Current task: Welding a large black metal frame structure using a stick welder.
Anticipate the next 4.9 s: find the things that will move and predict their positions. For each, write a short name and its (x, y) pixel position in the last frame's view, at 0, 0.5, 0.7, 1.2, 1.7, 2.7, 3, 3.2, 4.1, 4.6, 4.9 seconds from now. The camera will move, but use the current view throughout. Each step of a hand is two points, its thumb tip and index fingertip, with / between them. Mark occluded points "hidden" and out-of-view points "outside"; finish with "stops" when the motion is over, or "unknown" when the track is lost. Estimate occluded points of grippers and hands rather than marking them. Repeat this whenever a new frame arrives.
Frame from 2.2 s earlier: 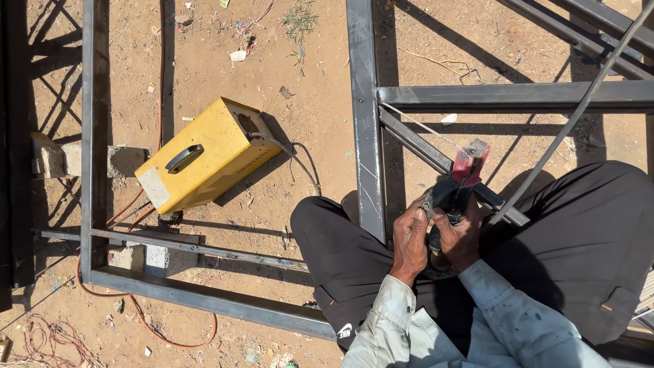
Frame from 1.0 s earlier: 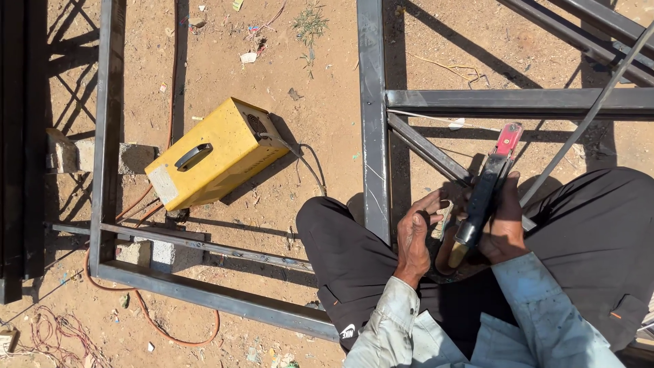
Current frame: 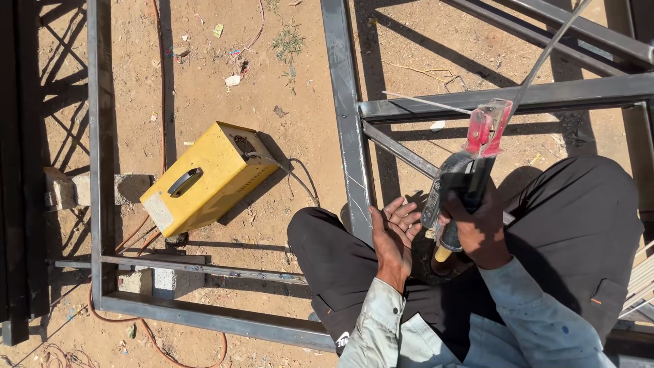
red and black electrode holder: (472, 176) (438, 192) (438, 191) (435, 189) (439, 188) (448, 181) (446, 179) (444, 178) (383, 197) (464, 161) (385, 204)
short used welding rod: (429, 103) (400, 130) (400, 130) (399, 129) (404, 125) (409, 123) (406, 124) (404, 123) (351, 137) (352, 147) (352, 154)
left hand: (369, 209)/(402, 201) (395, 213)/(421, 210) (396, 210)/(421, 215) (392, 209)/(418, 219) (388, 218)/(420, 199) (413, 219)/(430, 201) (410, 218)/(430, 207) (410, 217)/(428, 200) (370, 201)/(392, 198) (365, 201)/(406, 188) (392, 203)/(413, 193)
right hand: (449, 189)/(452, 183) (426, 205)/(425, 200) (424, 202)/(426, 203) (422, 198)/(425, 204) (441, 188)/(430, 194) (452, 180)/(435, 191) (450, 179)/(434, 191) (449, 178)/(431, 192) (389, 212)/(399, 176) (449, 136)/(443, 139) (393, 195)/(401, 173)

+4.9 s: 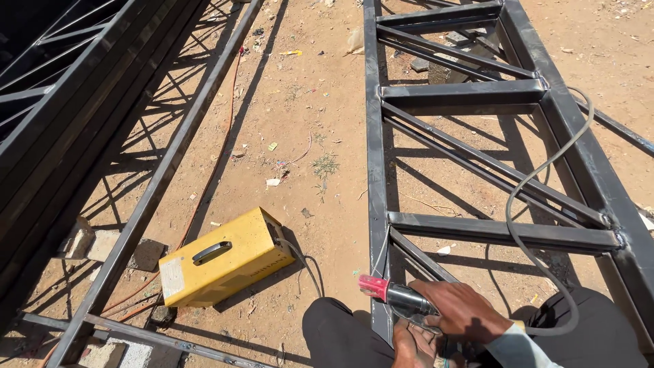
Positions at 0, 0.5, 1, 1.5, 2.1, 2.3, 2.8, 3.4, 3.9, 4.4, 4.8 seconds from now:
red and black electrode holder: (403, 297) (432, 250) (480, 263) (478, 264) (466, 234) (464, 234) (472, 269) (473, 253) (456, 265) (572, 315) (491, 282)
short used welding rod: (381, 250) (396, 220) (430, 232) (436, 228) (421, 208) (427, 211) (434, 233) (428, 219) (413, 223) stops
left hand: (398, 313)/(418, 308) (395, 313)/(417, 310) (404, 317)/(423, 314) (411, 327)/(424, 323) (418, 331)/(430, 329) (418, 331)/(431, 328) (411, 328)/(428, 324) (394, 309)/(415, 308) (453, 272)/(475, 273) (567, 340)/(553, 298) (497, 303)/(500, 305)
right hand: (412, 290)/(417, 274) (428, 288)/(427, 265) (438, 297)/(439, 274) (441, 299)/(439, 273) (440, 292)/(433, 255) (429, 274)/(434, 240) (444, 279)/(444, 246) (469, 272)/(462, 273) (451, 306)/(453, 300) (502, 318)/(497, 301) (534, 357)/(548, 339)

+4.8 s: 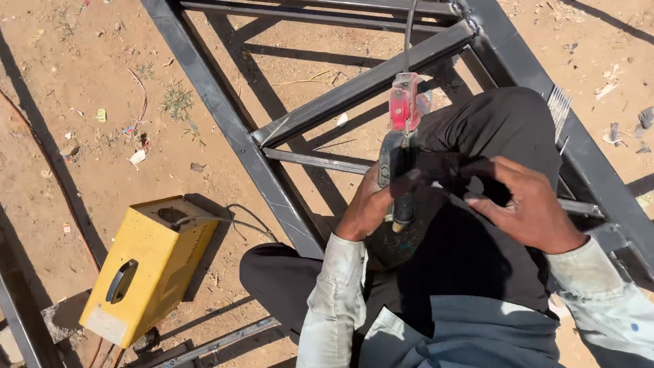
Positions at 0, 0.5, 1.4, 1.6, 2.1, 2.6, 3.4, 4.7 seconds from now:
red and black electrode holder: (401, 151) (350, 170) (369, 174) (374, 175) (377, 163) (388, 193) (406, 168) (487, 107)
bundle of welding rods: (559, 114) (559, 114) (559, 114) (545, 132) (614, 220) (523, 130) (432, 123) (407, 208)
left hand: (416, 176)/(421, 168) (348, 181)/(364, 168) (375, 189)/(384, 182) (382, 194)/(391, 185) (404, 201)/(392, 196) (418, 203)/(418, 201) (440, 178)/(435, 168) (398, 198)/(391, 183)
right hand: (472, 195)/(478, 167) (523, 175)/(529, 174) (500, 171)/(545, 164) (490, 171)/(521, 163) (612, 149)/(603, 159) (463, 121)/(452, 132) (421, 139)/(391, 147) (508, 113)/(476, 114)

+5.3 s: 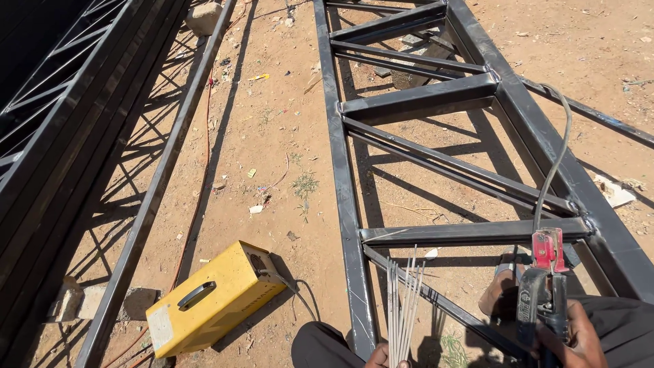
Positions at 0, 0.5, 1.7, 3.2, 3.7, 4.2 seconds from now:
red and black electrode holder: (545, 294) (573, 308) (509, 290) hidden hidden (588, 323)
bundle of welding rods: (402, 322) (326, 332) (459, 299) hidden hidden (461, 318)
left hand: (402, 349)/(399, 345) (355, 320)/(358, 340) (506, 357)/(502, 344) unknown
right hand: (534, 326)/(544, 311) (566, 313)/(559, 323) (509, 334)/(514, 291) unknown

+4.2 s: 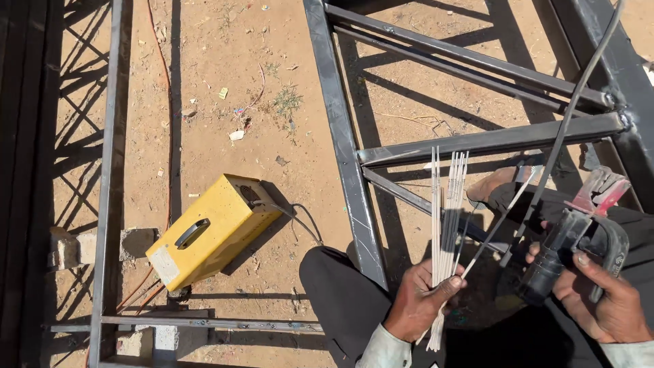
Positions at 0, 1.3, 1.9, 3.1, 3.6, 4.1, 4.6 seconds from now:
red and black electrode holder: (574, 233) (532, 225) (514, 231) (515, 261) (522, 269) (498, 290) (489, 276)
bundle of welding rods: (445, 245) (398, 216) (391, 215) (301, 225) (291, 233) (263, 213) (311, 249)
long fresh welding rod: (498, 225) (449, 228) (432, 233) (412, 218) (423, 218) (414, 219) (424, 196)
left hand: (457, 280)/(459, 275) (401, 267)/(403, 259) (388, 265)/(389, 259) (319, 224)/(311, 223) (323, 219)/(312, 217) (333, 201)/(325, 207) (345, 243)/(340, 227)
right hand: (572, 253)/(549, 234) (531, 261)/(529, 254) (509, 267)/(509, 244) (530, 309)/(473, 258) (526, 316)/(486, 258) (487, 338)/(464, 287) (447, 318)/(465, 273)

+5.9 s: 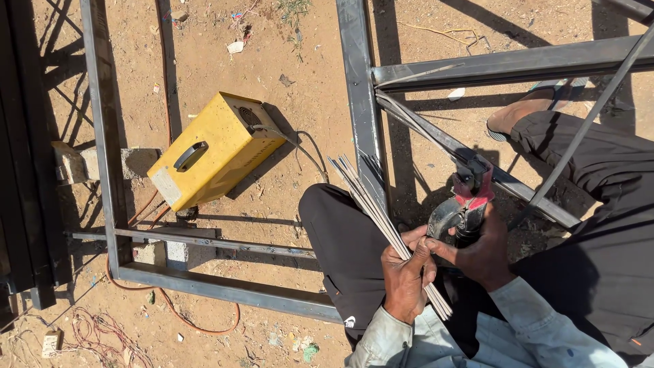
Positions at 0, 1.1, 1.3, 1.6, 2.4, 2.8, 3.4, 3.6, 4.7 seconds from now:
red and black electrode holder: (465, 204) (487, 196) (487, 196) (493, 194) (471, 212) (464, 209) stops
bundle of welding rods: (390, 235) (402, 235) (403, 236) (405, 237) (389, 239) stops
long fresh welding rod: (421, 131) (440, 123) (440, 122) (441, 120) (426, 129) (420, 131) stops
left hand: (423, 241)/(428, 228) (441, 244)/(446, 232) (442, 247)/(447, 235) (439, 243)/(448, 234) (411, 240)/(421, 239) (417, 240)/(423, 242) (419, 241)/(427, 245) (420, 242)/(428, 245) (413, 237)/(422, 243)
right hand: (430, 242)/(459, 205) (457, 226)/(469, 213) (456, 229)/(470, 215) (470, 220)/(478, 215) (447, 238)/(461, 221) (437, 235)/(456, 219) (443, 238)/(455, 221) (444, 238)/(456, 220) (436, 234)/(451, 212)

